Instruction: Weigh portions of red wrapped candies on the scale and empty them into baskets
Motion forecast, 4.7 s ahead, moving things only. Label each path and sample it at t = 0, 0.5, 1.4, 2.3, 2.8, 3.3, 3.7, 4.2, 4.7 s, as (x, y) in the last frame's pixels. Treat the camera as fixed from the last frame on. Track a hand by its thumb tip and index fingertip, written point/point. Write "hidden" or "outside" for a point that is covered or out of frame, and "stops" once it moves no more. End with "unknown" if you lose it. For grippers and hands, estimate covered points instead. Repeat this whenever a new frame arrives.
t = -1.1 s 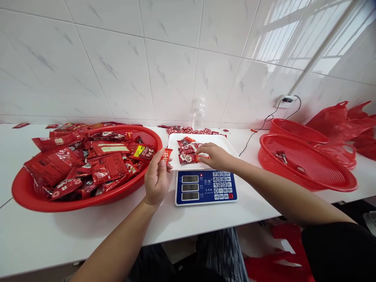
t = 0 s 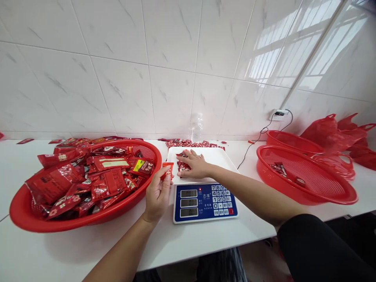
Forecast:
bunch of red wrapped candies: (186, 163) (192, 160) (192, 159) (186, 166) (197, 165) (192, 167) (188, 159) (184, 160) (195, 158)
left hand: (169, 178)/(170, 168) (172, 179)/(173, 170) (171, 177)/(163, 162) (173, 179)/(166, 165) (175, 179)/(168, 166) (172, 178)/(165, 165) (172, 179)/(166, 166) stops
right hand: (179, 177)/(177, 159) (198, 165)/(194, 157) (198, 165)/(196, 155) (184, 176)/(175, 168) (206, 164)/(199, 159) (185, 162)/(184, 152) (175, 179)/(172, 166) (177, 168)/(178, 164) (195, 143)/(196, 145)

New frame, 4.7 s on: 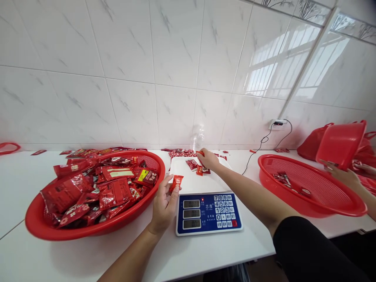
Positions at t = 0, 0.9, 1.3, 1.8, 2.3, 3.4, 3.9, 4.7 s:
bunch of red wrapped candies: (199, 167) (202, 168) (201, 167) (201, 168) (193, 169) (212, 170) (209, 160) (276, 169)
right hand: (198, 152)/(199, 155) (195, 152)/(192, 147) (201, 166)/(199, 161) (197, 175)/(198, 162) (190, 171)/(189, 166) (208, 173)/(207, 165) (209, 159)/(206, 155) (276, 163)/(283, 159)

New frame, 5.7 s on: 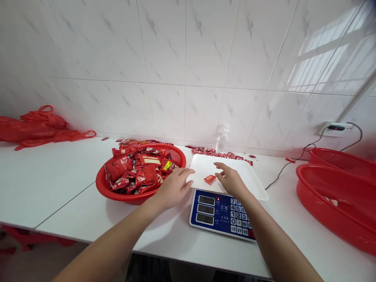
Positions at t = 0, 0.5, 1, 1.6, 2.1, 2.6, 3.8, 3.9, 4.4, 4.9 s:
red packet with yellow label: (169, 166) (170, 163) (171, 160) (208, 168) stops
small red packet with white label: hidden hidden hidden hidden hidden hidden (173, 150) (175, 145) (199, 145) (219, 150)
shiny red and gold packet: hidden hidden hidden hidden hidden hidden (168, 164) (171, 158) (195, 161) (215, 169)
right hand: (217, 173)/(213, 165) (213, 165)/(208, 157) (223, 162)/(218, 154) (225, 164)/(220, 154) (223, 165)/(217, 155) (221, 166)/(216, 156) (213, 175)/(207, 168) (210, 180)/(203, 175) (220, 173)/(216, 167) (222, 157)/(218, 152)

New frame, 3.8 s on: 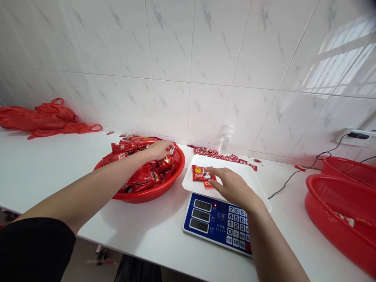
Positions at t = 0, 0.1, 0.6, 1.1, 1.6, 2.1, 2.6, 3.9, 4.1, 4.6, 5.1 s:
red packet with yellow label: (202, 174) (202, 174) (202, 174) (202, 174) (202, 174) (207, 171) hidden (212, 168) stops
small red packet with white label: (171, 149) (174, 143) (199, 146) (219, 153) (225, 177) stops
shiny red and gold packet: (166, 162) (169, 157) (194, 161) (214, 172) (207, 160) (229, 151) (232, 149) hidden hidden hidden hidden
left hand: (170, 153)/(173, 150) (171, 149)/(175, 144) (197, 151)/(198, 144) (217, 161)/(221, 150) (205, 149)/(204, 141) (206, 161)/(208, 152) (224, 180)/(222, 168) (169, 175)/(177, 166) (168, 171)/(175, 164) (167, 163)/(170, 164) (174, 180)/(174, 179)
right hand: (211, 179)/(205, 171) (207, 184)/(200, 178) (219, 177)/(216, 170) (223, 160)/(219, 154) (220, 163)/(218, 155) (234, 155)/(236, 145) (237, 154)/(239, 143) (217, 164)/(215, 154) (217, 163)/(215, 154) (218, 164)/(214, 155) (217, 166)/(213, 157)

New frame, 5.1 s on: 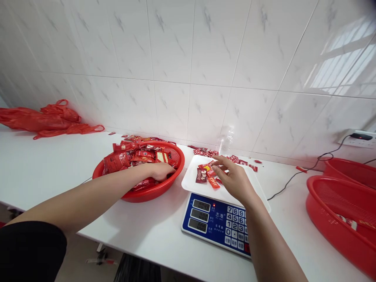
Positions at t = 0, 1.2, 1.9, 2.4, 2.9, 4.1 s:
narrow red candy packet: (171, 172) (195, 174) stops
left hand: (173, 180)/(173, 179) (172, 171)/(174, 164) (173, 172)/(177, 170) (175, 168)/(178, 165) (178, 161)/(178, 161) (204, 161)/(205, 158)
right hand: (215, 166)/(211, 157) (221, 165)/(217, 155) (219, 165)/(216, 155) (221, 165)/(217, 154) (227, 162)/(224, 152) (227, 162)/(223, 152)

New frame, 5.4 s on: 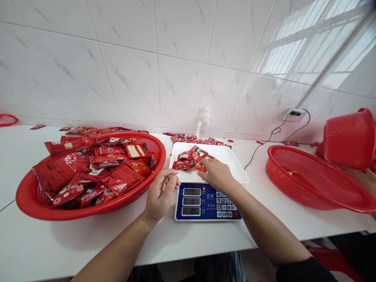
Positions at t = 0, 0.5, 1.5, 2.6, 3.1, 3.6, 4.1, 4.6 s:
small orange-red candy packet: hidden (199, 168) (177, 174) (179, 175) (179, 176) (182, 179) (180, 179) (180, 183)
left hand: (174, 180)/(178, 174) (182, 181)/(182, 170) (169, 174)/(173, 172) (173, 174)/(177, 173) (173, 173)/(179, 174) (177, 176)/(182, 176) (181, 181)/(180, 178) (183, 187)/(185, 181)
right hand: (200, 171)/(201, 167) (204, 172)/(200, 170) (195, 169)/(193, 167) (190, 170)/(184, 169) (209, 160)/(204, 159) (209, 157)/(206, 151) (233, 210)/(227, 202) (232, 206)/(226, 199)

